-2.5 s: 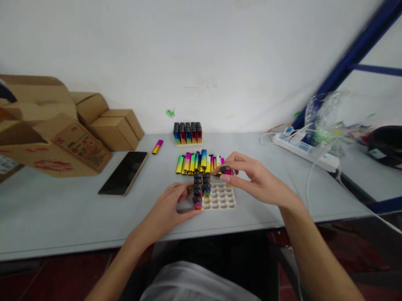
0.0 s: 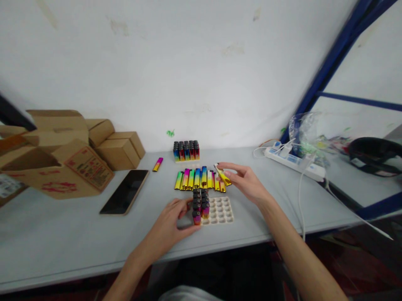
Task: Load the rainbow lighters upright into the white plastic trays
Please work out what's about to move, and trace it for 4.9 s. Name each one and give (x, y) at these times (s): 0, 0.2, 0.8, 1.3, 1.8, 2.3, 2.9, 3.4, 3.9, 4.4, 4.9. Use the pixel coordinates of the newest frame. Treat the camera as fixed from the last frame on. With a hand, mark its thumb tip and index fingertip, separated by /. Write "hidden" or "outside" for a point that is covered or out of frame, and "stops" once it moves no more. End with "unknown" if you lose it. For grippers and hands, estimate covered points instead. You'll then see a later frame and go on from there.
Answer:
silver-gold lighter: (223, 176) (223, 173) (229, 171) (227, 174) (225, 180) (209, 213) (206, 216) stops
pink-yellow lighter: (222, 186) (222, 186) (222, 186) (222, 186) (222, 186) (222, 186) (222, 186) (222, 182) (226, 175) (229, 168) (231, 172)
left hand: (198, 224)/(194, 206) (198, 224)/(193, 207) (198, 223)/(191, 213) (199, 224)/(193, 210) (200, 224)/(190, 217) (201, 225)/(190, 219) (201, 224)/(188, 220) (200, 224)/(185, 220) (199, 224)/(194, 206) stops
right hand: (223, 176)/(218, 167) (221, 177)/(218, 160) (229, 160)/(231, 180) (227, 163)/(228, 181) (222, 184)/(219, 178) (209, 216)/(209, 213) (208, 215)/(213, 198) (219, 192)/(216, 174) (223, 177)/(220, 163) (225, 172)/(224, 175) (223, 172)/(232, 183)

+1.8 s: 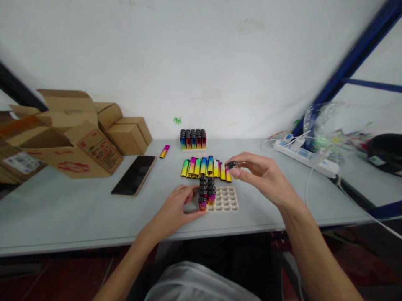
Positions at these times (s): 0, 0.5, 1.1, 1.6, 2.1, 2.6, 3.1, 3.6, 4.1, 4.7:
silver-gold lighter: (234, 168) (214, 199) (212, 202) stops
pink-yellow lighter: (228, 174) (228, 174) (228, 174) (228, 171) (234, 163) (239, 155) (239, 160) (227, 166) (220, 181) (218, 183)
left hand: (205, 209)/(195, 202) (206, 210)/(195, 204) (206, 210)/(194, 204) (205, 209)/(190, 205) (203, 209)/(199, 193) (203, 209)/(199, 194) (203, 210)/(199, 195) (203, 208)/(198, 197) (203, 210)/(192, 204) (203, 210)/(194, 202)
right hand: (231, 171)/(227, 166) (214, 202)/(214, 199) (214, 201)/(219, 185) (225, 181)/(222, 163) (230, 166)/(228, 152) (233, 160)/(231, 164) (230, 161)/(238, 172) (226, 165)/(225, 171) (217, 181)/(219, 185) (224, 179)/(219, 175)

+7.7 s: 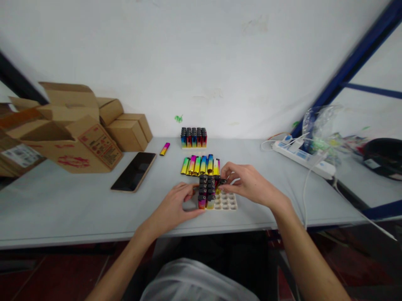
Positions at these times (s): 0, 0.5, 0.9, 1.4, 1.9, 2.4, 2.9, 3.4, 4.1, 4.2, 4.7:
silver-gold lighter: (215, 167) (215, 167) (216, 165) (233, 167) (236, 163) (244, 160) (241, 162) (234, 172) (219, 190) stops
pink-yellow lighter: (219, 166) (219, 166) (219, 164) (229, 169) stops
right hand: (220, 188)/(224, 181) (223, 174)/(221, 172) (221, 175)/(213, 167) (230, 170)/(229, 166) (233, 157)/(233, 156) (240, 151)/(243, 166) (238, 155)/(241, 167) (231, 165)/(225, 166) (216, 192)/(218, 184) (217, 194)/(218, 184) (230, 170)/(227, 162)

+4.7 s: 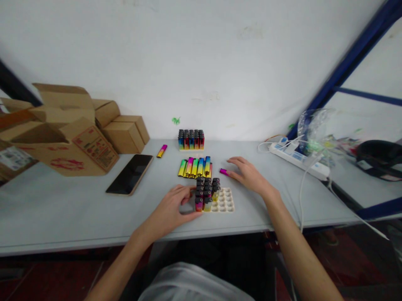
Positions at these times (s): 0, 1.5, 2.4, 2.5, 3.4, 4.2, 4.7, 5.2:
pink-yellow lighter: (225, 172) (237, 165) (220, 193) (219, 195) (215, 199) stops
blue-yellow lighter: (207, 166) (207, 166) (207, 166) (207, 166) (207, 166) (212, 162) (236, 158) (240, 162)
right hand: (227, 171)/(225, 164) (233, 157)/(238, 172) (221, 195)/(222, 190) (220, 197)/(223, 192) (217, 191)/(223, 186) (211, 166)/(211, 157) (229, 160)/(232, 163) (238, 154)/(239, 168)

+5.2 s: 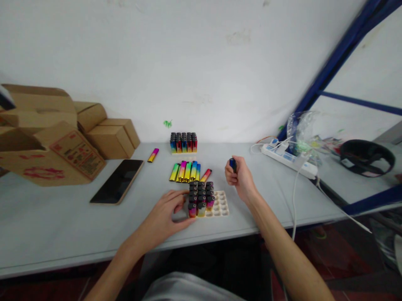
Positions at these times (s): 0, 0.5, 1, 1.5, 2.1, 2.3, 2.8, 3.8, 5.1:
blue-yellow lighter: (233, 165) (227, 167) (220, 185) (213, 206) (211, 208) stops
red-yellow lighter: (206, 175) (206, 175) (206, 175) (206, 175) (206, 175) (206, 175) (206, 175) (226, 171) (230, 171)
right hand: (231, 157)/(233, 171) (227, 153)/(219, 168) (217, 184)/(216, 181) (212, 209)/(214, 200) (211, 210)/(215, 201) (212, 210)/(215, 201) (215, 178)/(214, 175) (228, 164)/(227, 158) (228, 156)/(223, 172)

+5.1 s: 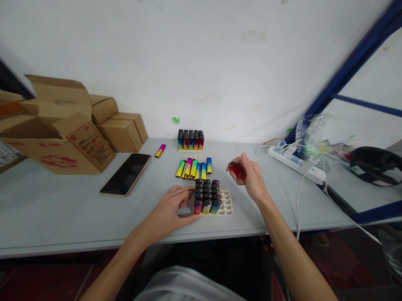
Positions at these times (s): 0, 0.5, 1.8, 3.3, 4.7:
red-yellow lighter: (237, 171) (234, 174) (223, 182) (222, 186) (222, 186)
blue-yellow lighter: (209, 166) (209, 166) (209, 166) (208, 165) (240, 165)
right hand: (237, 155)/(230, 171) (230, 164)/(236, 161) (221, 179)/(226, 176) (221, 175)/(204, 165) (227, 161)/(237, 176)

